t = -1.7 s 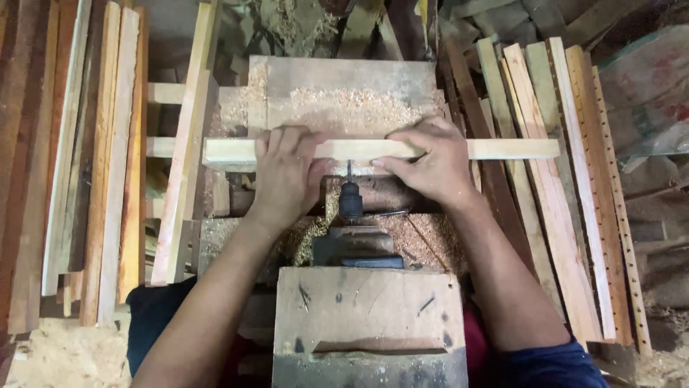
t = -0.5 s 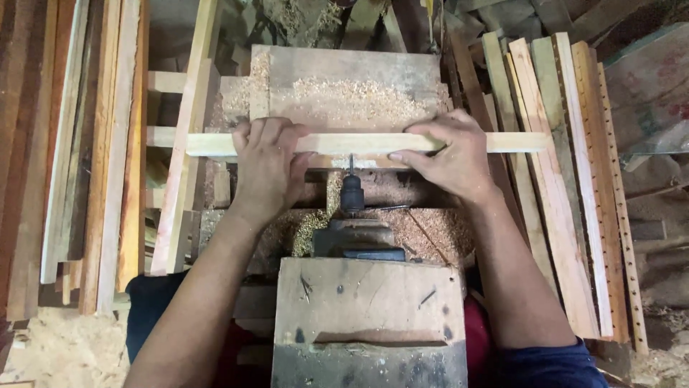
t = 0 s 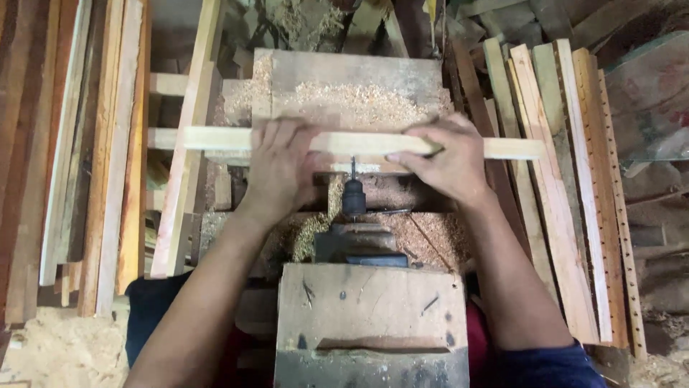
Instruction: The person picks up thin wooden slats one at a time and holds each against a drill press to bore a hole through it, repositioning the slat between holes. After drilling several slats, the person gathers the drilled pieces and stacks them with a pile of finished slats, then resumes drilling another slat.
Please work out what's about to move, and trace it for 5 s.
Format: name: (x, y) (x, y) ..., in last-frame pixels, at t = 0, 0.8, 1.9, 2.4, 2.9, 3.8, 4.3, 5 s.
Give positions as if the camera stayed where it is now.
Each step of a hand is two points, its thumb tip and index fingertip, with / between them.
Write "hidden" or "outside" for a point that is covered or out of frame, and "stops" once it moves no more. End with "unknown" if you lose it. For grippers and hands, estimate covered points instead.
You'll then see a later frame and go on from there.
pale cream wooden slat: (363, 143) (353, 151) (329, 139) (314, 144) (293, 138) (280, 138) (272, 146) (261, 143)
left hand: (323, 155)/(324, 133) (332, 164)/(326, 140) (322, 153)/(321, 131) (333, 158)/(327, 133) (311, 148)/(306, 127) (332, 155)/(331, 131) (332, 157)/(326, 133) (311, 155)/(309, 133)
right hand: (395, 155)/(404, 138) (382, 165)/(394, 142) (399, 153)/(406, 134) (384, 156)/(394, 136) (401, 151)/(410, 129) (391, 153)/(399, 134) (383, 158)/(393, 138) (393, 157)/(401, 135)

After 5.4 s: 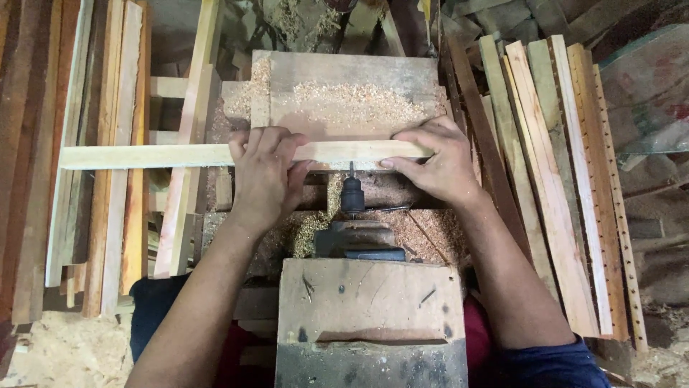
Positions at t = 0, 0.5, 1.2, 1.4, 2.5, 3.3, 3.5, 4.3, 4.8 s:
pale cream wooden slat: (252, 154) (236, 147) (230, 147) (231, 149) (215, 155) (200, 154) (200, 156) (184, 153) (176, 151)
left hand: (310, 165)/(303, 144) (325, 158)/(321, 135) (321, 161)/(319, 140) (319, 163)/(316, 139) (323, 166)/(319, 144) (323, 164)/(315, 143) (323, 167)/(315, 145) (326, 164)/(317, 141) (314, 160)/(307, 137)
right hand: (386, 163)/(395, 142) (373, 158)/(378, 139) (374, 162)/(380, 138) (378, 163)/(385, 134) (375, 166)/(381, 144) (371, 163)/(372, 145) (373, 167)/(374, 147) (368, 163)/(367, 144) (371, 159)/(368, 137)

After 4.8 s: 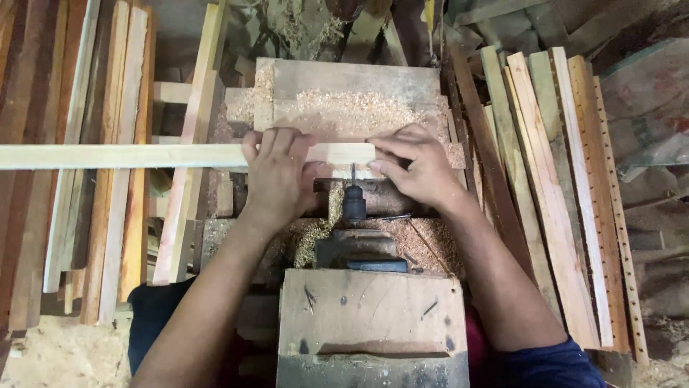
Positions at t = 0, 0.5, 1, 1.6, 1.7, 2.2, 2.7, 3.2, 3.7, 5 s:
pale cream wooden slat: (179, 155) (175, 161) (175, 165) (275, 127) (353, 128) (635, 173) (676, 206) (639, 210) stops
pinkish wooden slat with yellow end: (188, 138) (188, 138) (188, 138) (188, 138) (188, 138) (188, 138) (188, 138) (188, 138) (196, 137) (249, 163)
left hand: (317, 166)/(310, 143) (327, 170)/(321, 147) (333, 173)/(326, 152) (331, 163)/(341, 141) (375, 167)/(383, 150) (609, 202)/(609, 194) (622, 260)/(626, 241) (475, 201)/(472, 150) (179, 227)/(162, 225) (89, 321)/(65, 298)
right hand: (374, 166)/(371, 144) (366, 168)/(364, 147) (370, 173)/(365, 152) (444, 207)/(449, 181) (473, 230)/(478, 199) (617, 295)/(639, 281) (659, 301)/(662, 288) (538, 238)/(557, 213) (303, 201)/(281, 172) (171, 233)/(158, 203)

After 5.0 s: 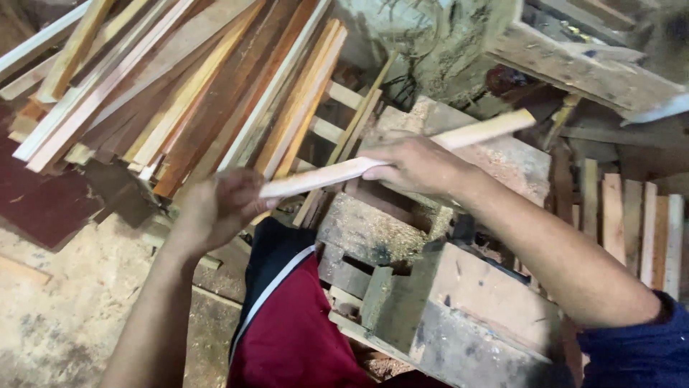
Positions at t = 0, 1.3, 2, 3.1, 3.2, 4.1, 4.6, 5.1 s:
pinkish wooden slat with yellow end: (401, 156) (585, 240) (588, 242) (576, 240) (574, 239) (563, 233) (561, 231) (551, 226)
left hand: (282, 208)/(267, 187) (469, 192)/(476, 183) (471, 197)/(478, 189) (467, 196)/(472, 185) (468, 196)/(473, 184) (454, 189)/(460, 176) (450, 189)/(457, 178) (463, 191)/(469, 179)
right hand: (361, 175)/(350, 153) (512, 212)/(521, 200) (516, 215)/(524, 204) (504, 210)/(512, 199) (504, 210)/(511, 199) (517, 216)/(529, 203) (514, 213)/(527, 202) (503, 209)/(516, 197)

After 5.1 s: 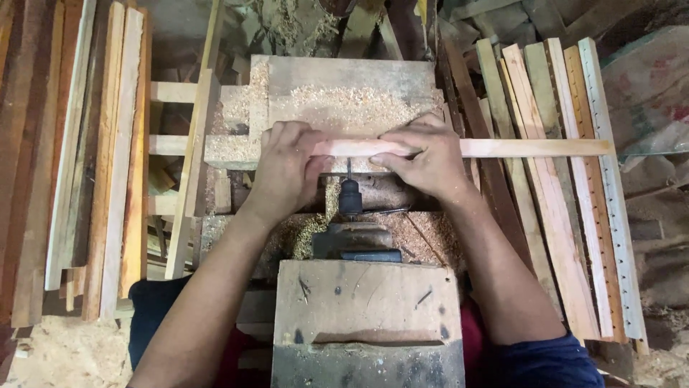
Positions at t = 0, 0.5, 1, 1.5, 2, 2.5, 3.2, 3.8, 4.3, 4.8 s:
pinkish wooden slat with yellow end: (449, 148) (449, 150) (430, 147) (432, 148) (420, 145) (413, 149) (397, 147) (396, 152) (379, 148) (380, 152)
left hand: (325, 161)/(324, 144) (326, 164)/(323, 149) (308, 162)/(306, 148) (307, 164)/(303, 149) (320, 158)/(322, 139) (324, 162)/(316, 143) (306, 162)/(299, 144) (308, 167)/(300, 148) (322, 161)/(318, 142) (322, 166)/(317, 146)
right hand: (378, 161)/(383, 141) (374, 161)/(379, 143) (390, 161)/(396, 142) (385, 161)/(394, 141) (380, 156)/(386, 137) (373, 159)/(379, 142) (392, 161)/(398, 139) (393, 163)/(397, 144) (376, 161)/(382, 142) (376, 161)/(380, 142)

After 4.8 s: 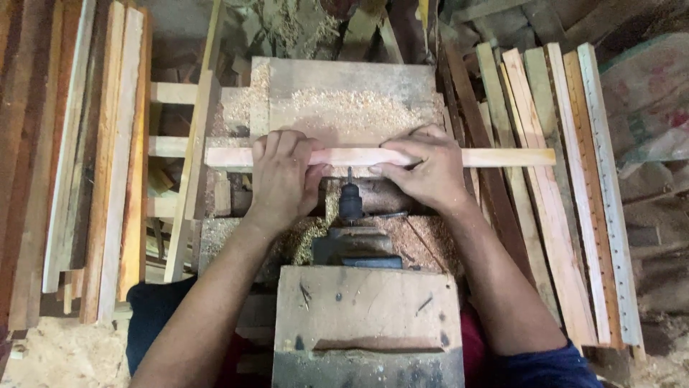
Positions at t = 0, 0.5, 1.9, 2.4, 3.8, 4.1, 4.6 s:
pinkish wooden slat with yellow end: (380, 156) (364, 151) (346, 155) (329, 148) (309, 151) (309, 156) (290, 150)
left hand: (322, 170)/(317, 150) (304, 164)/(299, 144) (325, 167)/(317, 147) (323, 161)/(317, 138) (322, 163)/(315, 143) (322, 169)/(315, 148) (323, 163)/(316, 141)
right hand: (376, 165)/(381, 146) (386, 163)/(394, 141) (373, 165)/(379, 146) (384, 161)/(391, 141) (382, 163)/(389, 144) stops

